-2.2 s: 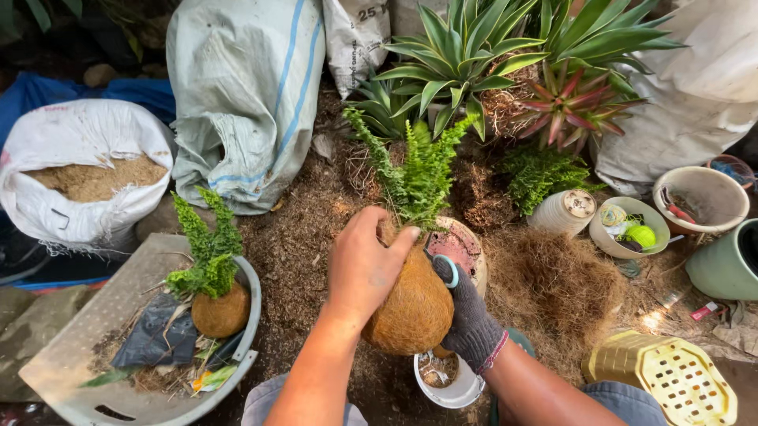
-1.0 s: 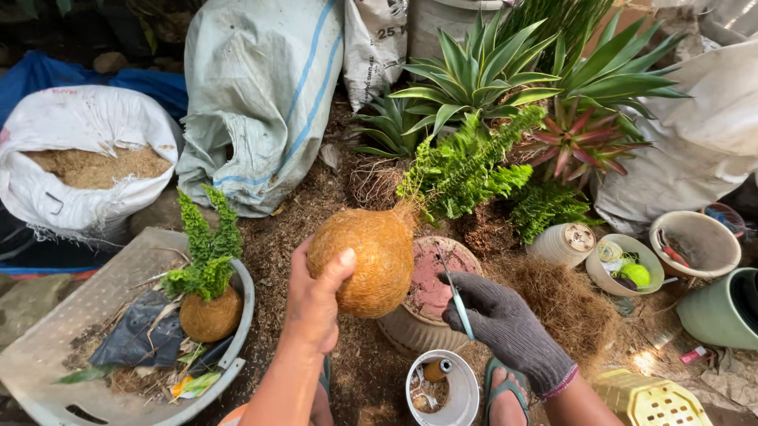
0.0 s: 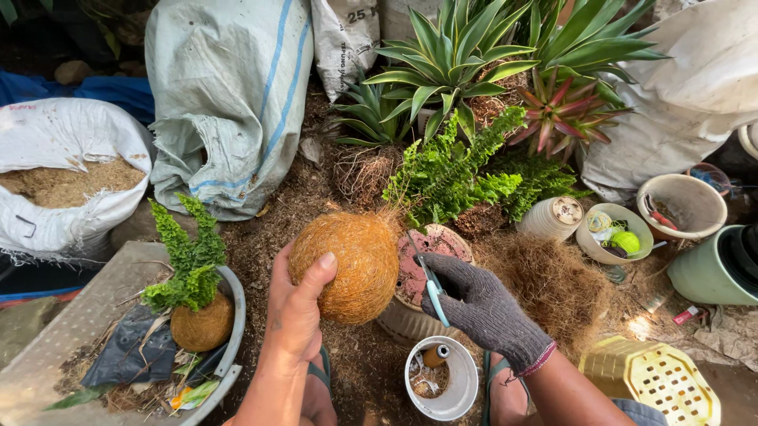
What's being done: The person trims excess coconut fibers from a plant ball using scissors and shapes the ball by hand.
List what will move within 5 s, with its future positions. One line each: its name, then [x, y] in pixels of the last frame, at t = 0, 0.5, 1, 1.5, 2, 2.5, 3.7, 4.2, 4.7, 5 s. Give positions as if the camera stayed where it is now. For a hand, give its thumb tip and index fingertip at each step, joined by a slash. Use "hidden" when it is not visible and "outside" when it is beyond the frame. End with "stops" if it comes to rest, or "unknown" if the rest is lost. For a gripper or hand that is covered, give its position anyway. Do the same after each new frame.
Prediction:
scissors with light blue handles: [430, 282] [429, 281] [428, 281] [428, 282] [428, 281] [428, 280] [424, 267] [427, 273] [442, 271] [437, 276]
left hand: [328, 262]/[306, 237] [328, 263]/[308, 235] [332, 265]/[306, 239] [338, 269]/[308, 236] [338, 266]/[305, 237] [336, 266]/[305, 235] [347, 270]/[309, 238] [352, 270]/[309, 236] [366, 280]/[304, 234] [373, 284]/[305, 233]
right hand: [424, 301]/[421, 258] [423, 302]/[421, 254] [425, 296]/[422, 250] [423, 294]/[424, 253] [423, 293]/[424, 250] [423, 292]/[424, 251] [424, 290]/[429, 246] [428, 287]/[424, 254] [450, 280]/[423, 271] [436, 290]/[421, 264]

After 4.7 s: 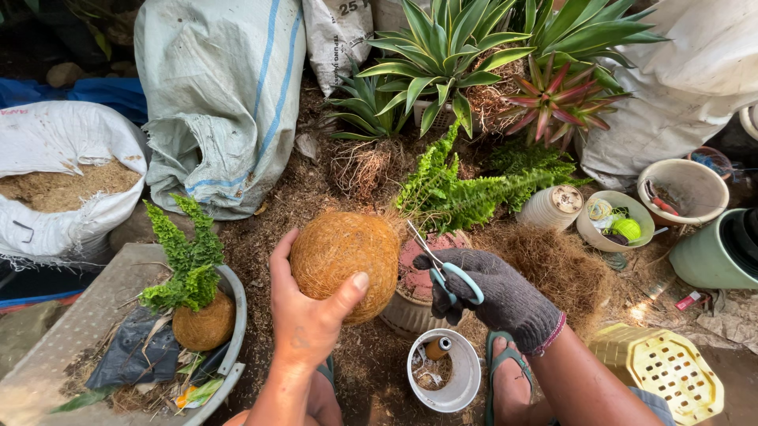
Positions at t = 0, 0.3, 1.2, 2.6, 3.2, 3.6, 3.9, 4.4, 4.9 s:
left hand: [362, 277]/[299, 232] [369, 281]/[300, 231] [372, 287]/[299, 230] [378, 297]/[297, 233] [382, 301]/[301, 235] [388, 303]/[311, 239] [388, 303]/[315, 242] [395, 309]/[325, 247] [393, 307]/[322, 247]
right hand: [447, 274]/[421, 265] [434, 284]/[418, 259] [432, 284]/[420, 253] [440, 280]/[420, 265] [443, 281]/[422, 263] [442, 284]/[422, 261] [432, 292]/[424, 256] stops

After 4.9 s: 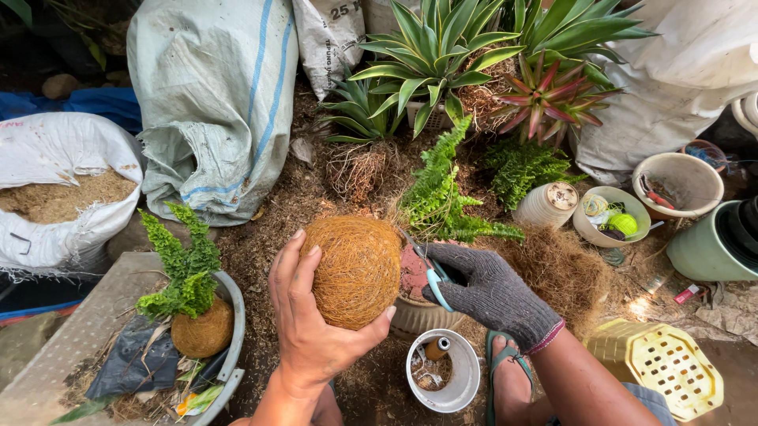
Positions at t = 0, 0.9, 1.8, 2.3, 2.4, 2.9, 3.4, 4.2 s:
left hand: [388, 308]/[314, 249] [379, 302]/[296, 247] [379, 300]/[298, 245] [390, 303]/[326, 261] [392, 303]/[328, 263] [390, 299]/[335, 266] [388, 304]/[318, 260] [386, 305]/[310, 257]
right hand: [428, 291]/[423, 254] [440, 286]/[419, 261] [432, 279]/[411, 261] [440, 271]/[415, 265] [441, 271]/[414, 265] [447, 269]/[414, 270] [417, 294]/[406, 257] [423, 286]/[418, 245]

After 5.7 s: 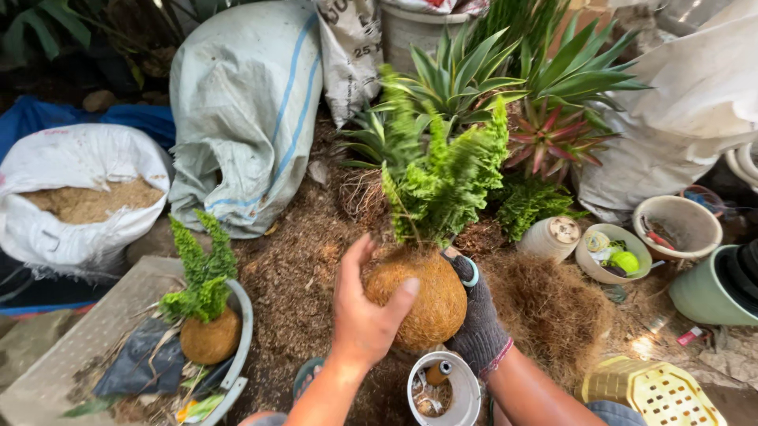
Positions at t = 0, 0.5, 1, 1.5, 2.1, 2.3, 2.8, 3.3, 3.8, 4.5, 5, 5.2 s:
fern in a coconut fiber ball: [420, 291] [418, 308] [413, 306] [415, 308] [414, 310] [415, 306] [417, 306] [421, 302] [428, 305] [426, 308] [422, 310] [417, 308]
scissors with light blue handles: [467, 270] [451, 276] [454, 275] [452, 278] [453, 277] [459, 278] [452, 277] [456, 283] [450, 285] stops
left hand: [415, 286]/[362, 240] [409, 262]/[398, 245] [357, 239]/[351, 237] [391, 250]/[385, 248] [388, 250]/[384, 251] [355, 239]/[358, 240] [400, 258]/[390, 258] [418, 268]/[400, 257] [428, 271]/[415, 245] [428, 269]/[411, 263] [406, 276]/[399, 272] [400, 274]/[395, 270]
right hand: [459, 259]/[429, 258] [445, 272]/[419, 275] [449, 272]/[418, 276] [447, 274]/[415, 280] [448, 273]/[417, 279] [453, 271]/[416, 277] [445, 273]/[416, 277] [451, 277]/[429, 267] [448, 279]/[427, 268] [443, 277]/[424, 267] [438, 282]/[419, 270] [439, 281]/[419, 272]

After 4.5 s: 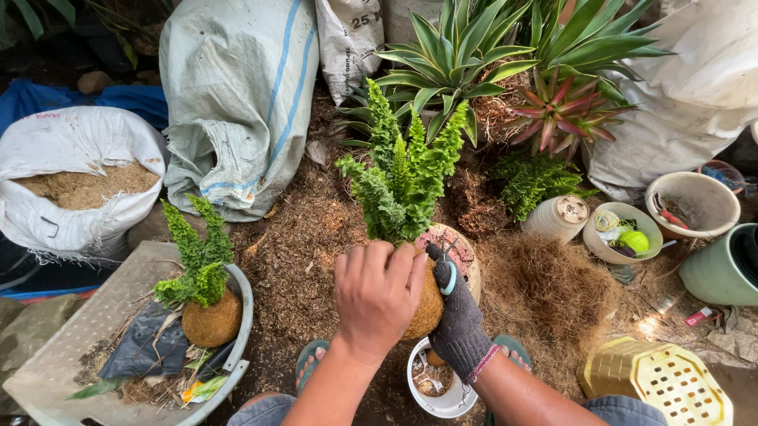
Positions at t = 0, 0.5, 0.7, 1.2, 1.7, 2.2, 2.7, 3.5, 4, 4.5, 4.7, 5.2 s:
fern in a coconut fiber ball: [424, 293] [420, 296] [415, 294] [411, 286] [413, 285] [411, 289] [426, 286] [423, 271] [360, 249] [363, 258] stops
scissors with light blue handles: [448, 270] [443, 272] [447, 270] [453, 266] [453, 260] [452, 259] [480, 258] [483, 238] [446, 272] [433, 264] stops
left hand: [424, 254]/[406, 249] [401, 262]/[394, 258] [394, 260]/[389, 256] [378, 251]/[359, 245] [376, 242]/[373, 246] [370, 235]/[363, 225] [346, 239]/[368, 239] [386, 288]/[387, 253] [337, 242]/[318, 240] [341, 246]/[325, 237] stops
right hand: [443, 260]/[424, 250] [438, 265]/[419, 254] [438, 265]/[418, 255] [445, 258]/[420, 250] [449, 256]/[416, 255] [445, 256]/[412, 259] [464, 247]/[424, 249] [483, 229]/[456, 222] [439, 283]/[441, 245] [431, 287]/[436, 243] [431, 283]/[435, 240] [431, 280]/[436, 239]

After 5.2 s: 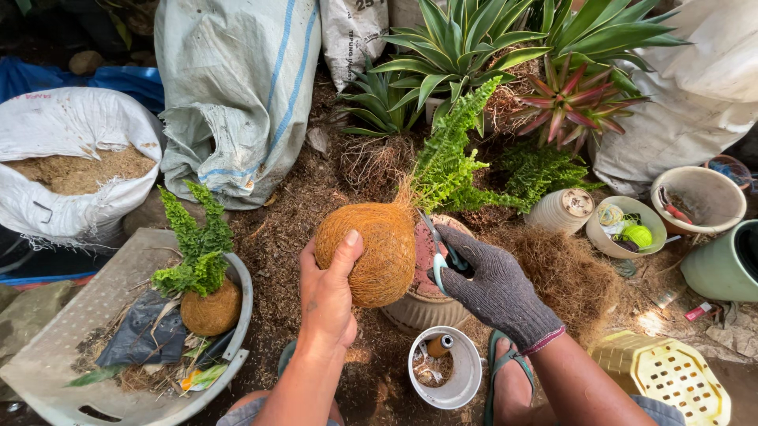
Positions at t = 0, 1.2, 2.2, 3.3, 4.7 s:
fern in a coconut fiber ball: [371, 250] [369, 250] [372, 251] [405, 268] [432, 250]
scissors with light blue handles: [438, 256] [438, 253] [437, 248] [466, 261] [493, 236]
left hand: [351, 237]/[328, 229] [353, 240]/[328, 228] [357, 243]/[329, 229] [382, 269]/[355, 250] [402, 277]/[393, 234]
right hand: [436, 271]/[443, 229] [438, 270]/[443, 227] [440, 268]/[441, 226] [468, 248]/[422, 250] [487, 223]/[442, 219]

